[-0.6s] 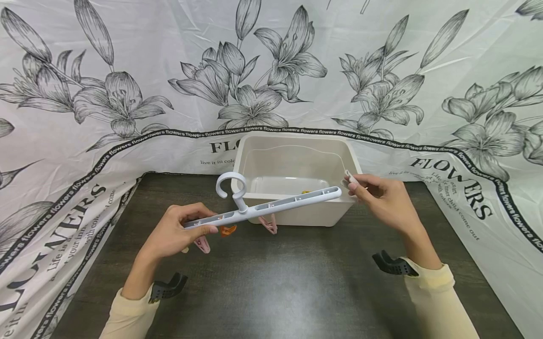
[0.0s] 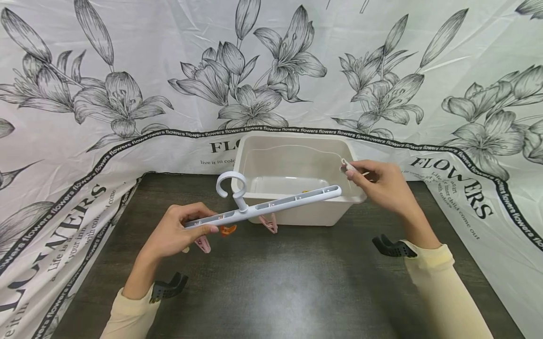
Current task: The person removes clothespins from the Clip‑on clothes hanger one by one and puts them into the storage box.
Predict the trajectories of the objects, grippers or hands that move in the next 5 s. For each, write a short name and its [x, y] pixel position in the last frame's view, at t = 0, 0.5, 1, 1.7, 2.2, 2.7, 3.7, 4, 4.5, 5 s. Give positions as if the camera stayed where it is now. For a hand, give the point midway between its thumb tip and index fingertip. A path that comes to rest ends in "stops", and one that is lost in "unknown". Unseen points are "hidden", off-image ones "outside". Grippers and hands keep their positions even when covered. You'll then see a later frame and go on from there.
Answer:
pale blue clip-on hanger: [248, 212] [249, 212] [249, 213] [250, 213] [251, 214] [250, 213] [254, 206] [257, 208] [261, 211] [266, 212]
white clothespin: [348, 169] [344, 163] [337, 161] hidden hidden hidden hidden hidden hidden hidden
pink clothespin: [269, 222] [270, 223] [270, 223] [272, 224] [272, 224] [271, 223] [276, 216] [280, 217] [285, 219] [291, 220]
pale yellow clothespin: [186, 250] [186, 250] [186, 250] [188, 251] [188, 251] [188, 251] [196, 250] [200, 251] [205, 253] [211, 253]
pink clothespin: [203, 244] [203, 244] [203, 245] [205, 245] [206, 245] [206, 245] [214, 242] [218, 243] [223, 244] [229, 245]
left hand: [215, 227] [215, 227] [215, 227] [216, 227] [216, 227] [216, 226] [221, 225] [225, 225] [230, 227] [235, 228]
right hand: [345, 171] [342, 164] [335, 162] [334, 167] [336, 175] [334, 185] [321, 211] [308, 216] [294, 218] [286, 219]

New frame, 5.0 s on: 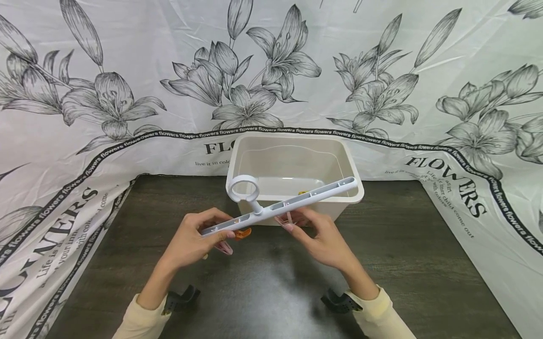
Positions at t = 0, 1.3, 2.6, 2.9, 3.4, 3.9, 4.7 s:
pink clothespin: [286, 221] [293, 220] [295, 220] [297, 217] [305, 212] [303, 212] [307, 221]
right hand: [282, 220] [289, 219] [294, 219] [294, 215] [304, 210] [302, 212] [304, 220]

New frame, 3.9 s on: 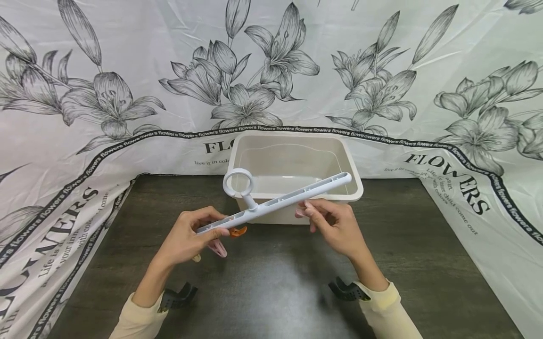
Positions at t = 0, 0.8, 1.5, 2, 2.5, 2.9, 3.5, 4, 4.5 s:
pale blue clip-on hanger: [257, 210] [256, 213] [257, 217] [253, 213] [247, 212] stops
pink clothespin: [302, 210] [306, 219] [312, 223] [313, 220] [323, 203] [339, 180] [340, 156] [333, 147] [280, 193]
left hand: [226, 230] [224, 230] [224, 232] [220, 230] [215, 228] stops
right hand: [301, 209] [303, 218] [306, 222] [307, 221] [320, 205] [335, 183] [335, 157] [327, 147] [325, 144]

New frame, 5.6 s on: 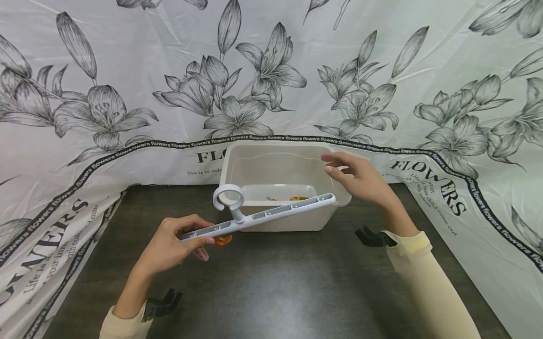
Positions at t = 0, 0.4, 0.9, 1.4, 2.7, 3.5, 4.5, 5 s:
pale blue clip-on hanger: [243, 221] [246, 224] [253, 225] [265, 226] [291, 225] [311, 218] [319, 223] [320, 224]
pale yellow clothespin: hidden hidden hidden hidden [219, 241] [228, 222] [222, 221] [221, 221]
pink clothespin: [201, 254] [203, 254] [209, 253] hidden [238, 237] [255, 226] [264, 230] [265, 230]
left hand: [210, 237] [213, 238] [221, 238] [232, 237] [235, 221] [234, 219] [234, 227] [233, 225]
right hand: [321, 163] [318, 177] [306, 197] [295, 215] [309, 230] [325, 224] [332, 228] [333, 229]

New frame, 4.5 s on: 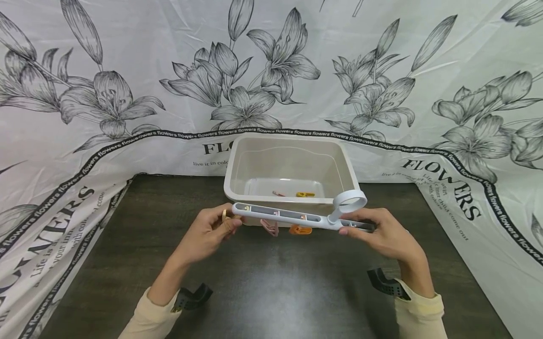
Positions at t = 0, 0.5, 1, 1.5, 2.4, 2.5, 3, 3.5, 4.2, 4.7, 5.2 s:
pale yellow clothespin: [227, 217] [226, 217] [226, 216] [226, 216] [225, 217] [226, 216] [223, 214] [223, 212] [219, 200] [218, 180] [228, 164]
left hand: [240, 224] [239, 221] [240, 222] [239, 221] [240, 219] [240, 220] [239, 216] [237, 217] [227, 202] [222, 183] [231, 167]

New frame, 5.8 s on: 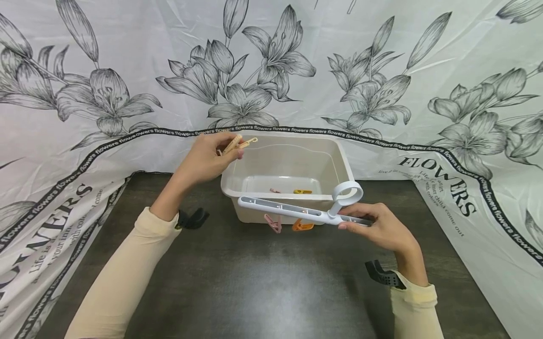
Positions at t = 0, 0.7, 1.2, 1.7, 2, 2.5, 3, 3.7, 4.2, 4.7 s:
pale yellow clothespin: [238, 145] [258, 159] [278, 190] stops
pink clothespin: [273, 223] [274, 223] [273, 223] [272, 223] [272, 222] [270, 221] [267, 221] [264, 221] [260, 221] [257, 218]
left hand: [242, 147] [258, 144] [253, 145] [244, 153] [240, 164] [239, 181] [249, 195] [271, 220] [269, 223] [263, 223]

